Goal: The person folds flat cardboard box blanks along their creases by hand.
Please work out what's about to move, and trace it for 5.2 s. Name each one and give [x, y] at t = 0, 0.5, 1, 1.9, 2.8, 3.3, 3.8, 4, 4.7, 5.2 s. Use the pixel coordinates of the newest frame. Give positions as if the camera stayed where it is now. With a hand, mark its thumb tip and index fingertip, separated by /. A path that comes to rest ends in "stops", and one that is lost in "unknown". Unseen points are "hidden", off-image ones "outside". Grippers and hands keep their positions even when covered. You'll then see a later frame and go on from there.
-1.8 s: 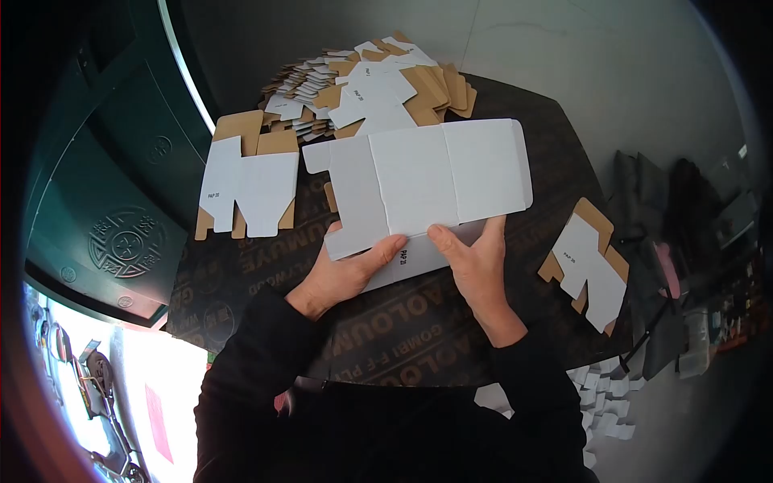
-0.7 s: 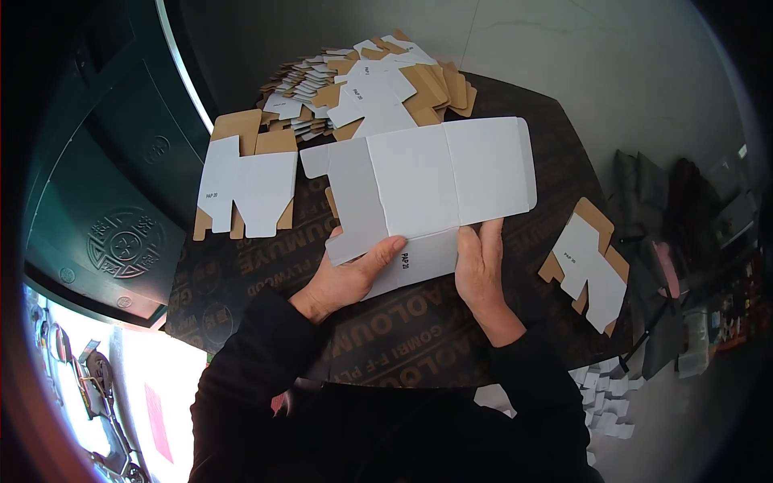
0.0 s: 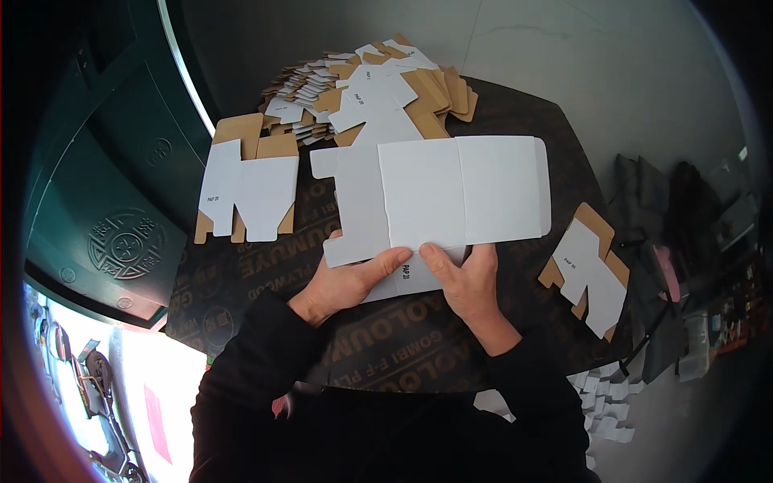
white and brown cardboard box blank: [425, 206] [421, 203] [423, 208] [409, 207] [406, 250] [406, 255] [408, 254] [403, 253] [400, 243] [407, 240]
left hand: [404, 250]/[398, 235] [397, 251]/[393, 237] [254, 215]/[355, 180] [351, 238]/[371, 205] [402, 284]/[399, 284] [396, 284]/[389, 236] [391, 283]/[388, 246] [385, 290]/[384, 240] [389, 285]/[384, 280] [396, 300]/[398, 295]
right hand: [427, 250]/[459, 212] [464, 231]/[458, 222] [481, 222]/[473, 206] [492, 213]/[524, 184] [426, 253]/[486, 186] [426, 254]/[467, 192] [446, 243]/[467, 191] [446, 248]/[473, 196] [456, 248]/[487, 201] [503, 232]/[508, 212]

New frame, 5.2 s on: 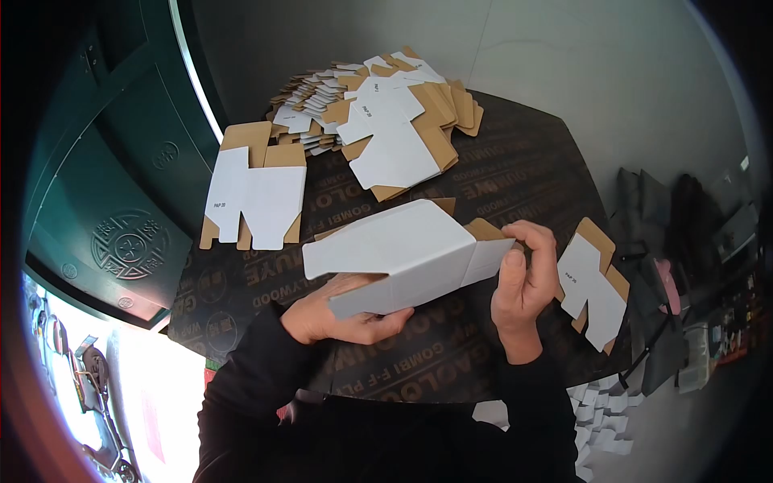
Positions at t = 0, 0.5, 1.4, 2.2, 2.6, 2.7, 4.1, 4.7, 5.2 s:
white and brown cardboard box blank: [413, 255] [413, 255] [419, 252] [418, 250] [415, 249] [415, 249] [441, 253] [426, 247] [435, 241]
left hand: [401, 312]/[403, 307] [405, 322]/[396, 316] [410, 286]/[410, 246] [414, 280]/[404, 240] [411, 283]/[402, 238] [409, 285]/[403, 239] [401, 331]/[414, 290] [390, 277]/[405, 254] [396, 281]/[411, 244]
right hand: [507, 248]/[512, 229] [464, 255]/[476, 266] [440, 256]/[464, 259] [453, 255]/[464, 260] [451, 253]/[461, 261] [450, 254]/[463, 261] [493, 254]/[490, 241] [451, 258]/[458, 262] [458, 252]/[463, 262]

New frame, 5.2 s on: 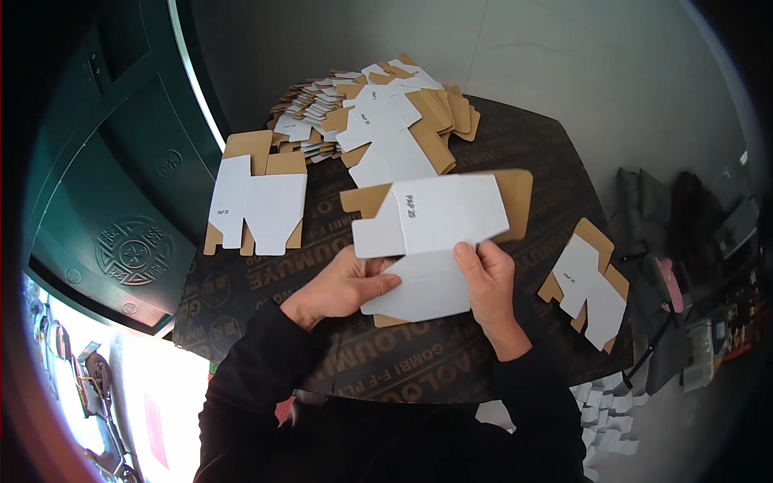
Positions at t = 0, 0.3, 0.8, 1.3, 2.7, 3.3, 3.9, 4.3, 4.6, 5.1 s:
white and brown cardboard box blank: [432, 244] [435, 251] [434, 251] [436, 248] [441, 247] [410, 223] [407, 215] [412, 221] stops
left hand: [394, 283]/[409, 247] [400, 296]/[414, 266] [407, 272]/[401, 250] [406, 272]/[401, 253] [395, 297]/[401, 273] [350, 223]/[368, 223] [399, 256]/[393, 241] [404, 261]/[398, 248] [406, 265]/[400, 245] [408, 272]/[403, 247]
right hand: [455, 254]/[460, 263] [454, 252]/[446, 261] [438, 266]/[434, 263] [445, 270]/[443, 275] [481, 257]/[474, 231] [454, 273]/[445, 274] [448, 256]/[491, 215] [451, 256]/[485, 219] [454, 256]/[475, 231] [458, 257]/[472, 239]

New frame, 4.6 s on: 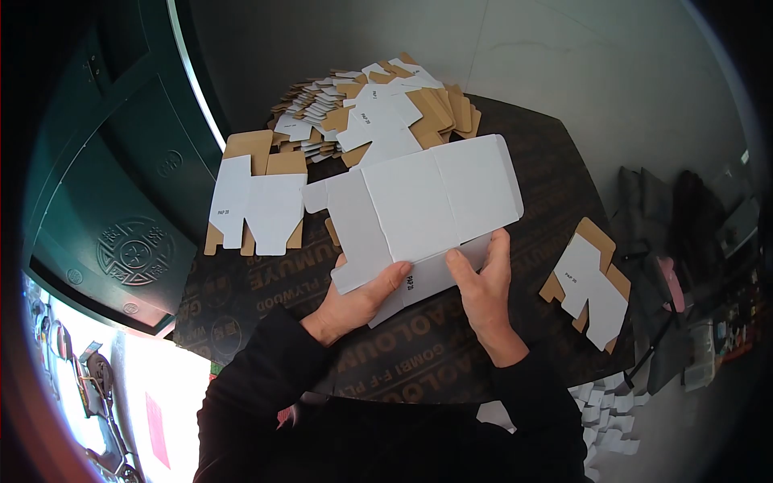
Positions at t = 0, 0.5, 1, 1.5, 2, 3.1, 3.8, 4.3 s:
white and brown cardboard box blank: [414, 221] [414, 223] [416, 225] [415, 224] [415, 223] [427, 242] [412, 233] [420, 260]
left hand: [406, 264]/[401, 244] [408, 272]/[404, 247] [396, 263]/[398, 242] [407, 267]/[399, 243] [410, 266]/[403, 245] [285, 247]/[391, 212] [369, 262]/[386, 236] [387, 286]/[402, 268]
right hand: [454, 256]/[476, 230] [459, 257]/[473, 238] [465, 255]/[475, 239] [447, 257]/[474, 235] [433, 262]/[477, 234] [509, 230]/[495, 209] [504, 228]/[538, 201] [445, 253]/[496, 203]

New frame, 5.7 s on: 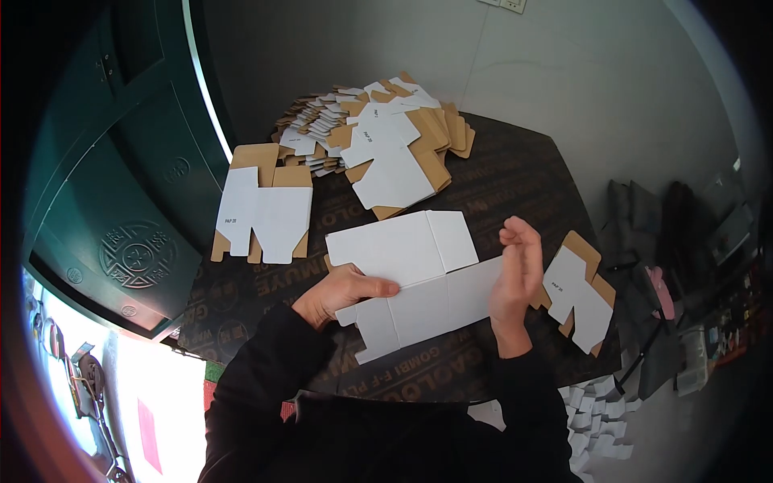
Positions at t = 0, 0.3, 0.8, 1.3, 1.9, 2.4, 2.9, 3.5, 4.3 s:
left hand: [394, 289]/[394, 286] [390, 285]/[395, 276] [388, 285]/[393, 286] [387, 287]/[391, 290] [388, 290]/[392, 276] [387, 287]/[391, 269] [382, 293]/[386, 280] stops
right hand: [507, 258]/[506, 237] [577, 298]/[538, 327] [615, 473]/outside [611, 468]/[504, 476] [637, 416]/[541, 437] [646, 389]/[553, 420] [639, 394]/[545, 421] [637, 394]/[541, 422] [607, 303]/[547, 358]

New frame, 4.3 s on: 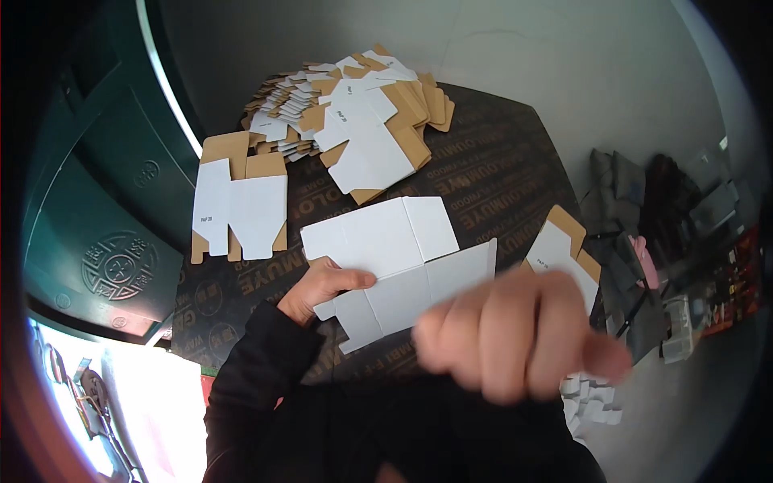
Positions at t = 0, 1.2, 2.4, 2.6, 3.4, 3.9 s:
white and brown cardboard box blank: [394, 272] [389, 268] [394, 248] [390, 247] [396, 249] [397, 251]
left hand: [370, 281]/[373, 276] [376, 275]/[376, 269] [362, 297]/[377, 271] [368, 297]/[383, 274] [377, 258]/[385, 261] [375, 258]/[379, 265]
right hand: [601, 339]/[539, 383] [405, 244]/[437, 200] [464, 243]/[469, 235] [444, 239]/[452, 245] [417, 241]/[436, 254] [416, 240]/[439, 255]

